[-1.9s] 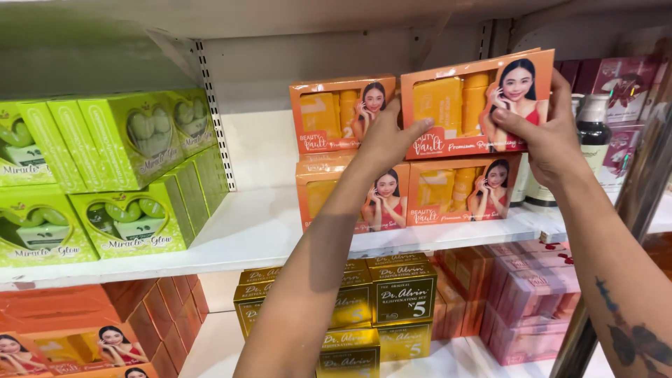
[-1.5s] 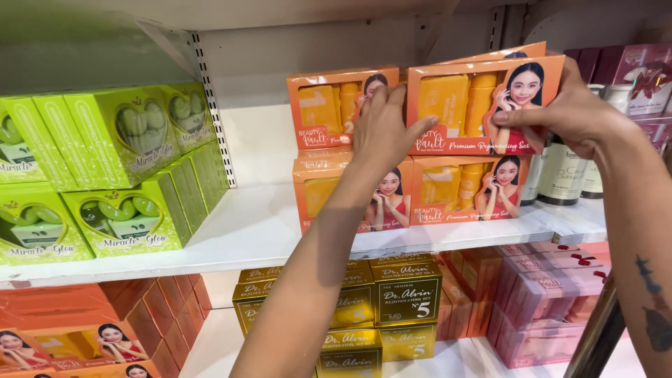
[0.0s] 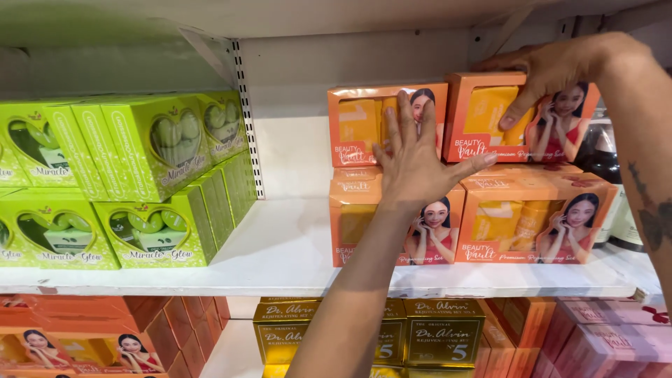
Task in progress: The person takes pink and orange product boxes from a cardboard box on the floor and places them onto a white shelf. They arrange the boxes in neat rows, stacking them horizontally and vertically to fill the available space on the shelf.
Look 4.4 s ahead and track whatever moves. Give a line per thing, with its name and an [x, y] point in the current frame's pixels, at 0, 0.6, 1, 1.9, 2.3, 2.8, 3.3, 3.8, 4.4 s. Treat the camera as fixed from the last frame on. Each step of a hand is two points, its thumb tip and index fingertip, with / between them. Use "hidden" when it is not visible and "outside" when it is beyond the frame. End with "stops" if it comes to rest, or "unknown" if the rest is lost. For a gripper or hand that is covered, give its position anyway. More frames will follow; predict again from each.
orange Beauty Vault box bundle: [522, 118] [507, 119] [518, 130] stops
orange Beauty Vault box: [522, 318] [522, 318] [522, 318] [522, 318] [532, 312] outside outside outside outside
orange Beauty Vault box: hidden hidden hidden hidden hidden hidden hidden [524, 367] outside
left hand: [492, 166]/[424, 98] [483, 163]/[425, 98] [428, 126]/[392, 83] outside outside/[506, 377] outside outside outside outside
right hand: [509, 128]/[478, 71] [489, 139]/[484, 59] [495, 143]/[522, 60] [530, 343]/[548, 304] [533, 333]/[537, 308] outside [518, 374]/[525, 335] outside/[508, 374] outside

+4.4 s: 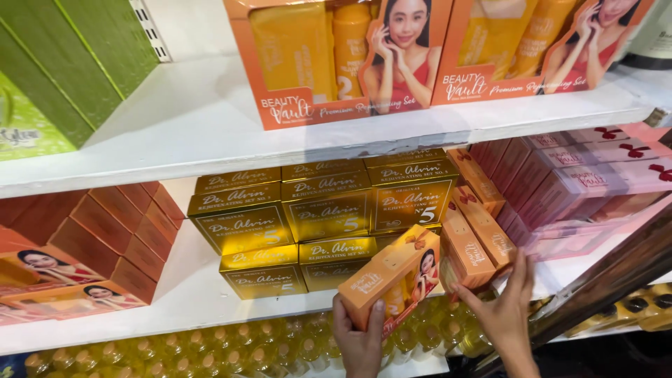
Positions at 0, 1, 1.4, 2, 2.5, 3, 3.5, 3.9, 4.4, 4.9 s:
orange Beauty Vault box: [391, 281] [360, 258] [359, 251] [332, 141] outside outside outside outside stops
orange Beauty Vault box: [485, 233] [458, 252] [462, 250] [447, 255] [450, 251] [450, 251] [450, 251] [450, 251] [442, 246] [435, 257]
orange Beauty Vault box: [462, 252] [425, 240] [431, 234] [422, 227] stops
left hand: [378, 303]/[362, 292] [362, 283]/[338, 270] [360, 279]/[335, 265] [308, 178]/[245, 146] outside outside outside [333, 165]/[293, 132] [404, 264]/[377, 232] [399, 278]/[374, 254]
right hand: [456, 289]/[513, 246] [411, 278]/[454, 262] [419, 283]/[459, 256] [438, 258]/[478, 238] outside outside outside [482, 140]/[511, 116] [469, 233]/[498, 219] [453, 267]/[478, 243]

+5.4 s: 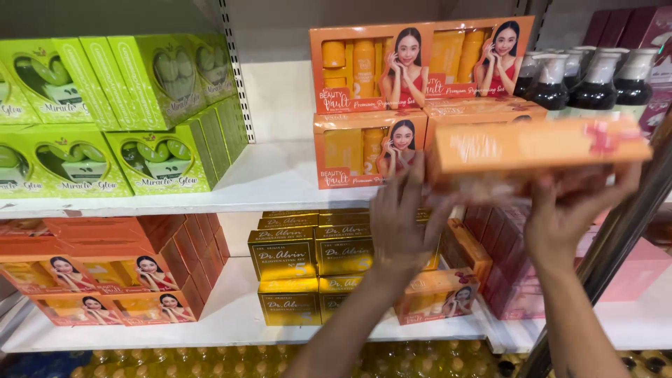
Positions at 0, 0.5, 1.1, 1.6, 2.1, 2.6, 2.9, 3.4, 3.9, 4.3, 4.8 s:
orange Beauty Vault box: [538, 158] [528, 50] [488, 59] [482, 58] [481, 55] [475, 64] stops
orange Beauty Vault box: [437, 296] [437, 296] [437, 296] [437, 296] [437, 296] [437, 296] [437, 296] [436, 296] [471, 277] [441, 120] [390, 73]
left hand: [453, 203]/[414, 154] [386, 87]/[312, 50] [363, 91]/[324, 84] [360, 73]/[306, 49] [348, 85]/[321, 64] [340, 104]/[309, 79] [377, 231]/[363, 210] [406, 324]/[386, 290] [419, 293]/[404, 259] [377, 142]/[363, 111] [347, 82]/[335, 72]
right hand: [540, 179]/[623, 158] [539, 61]/[611, 27] [503, 50]/[567, 28] [496, 55]/[555, 7] [461, 66]/[496, 19] [518, 89]/[554, 50] [521, 215]/[547, 203] [445, 303]/[472, 288] [485, 297]/[524, 285] [475, 130]/[510, 104] [425, 60]/[450, 36]

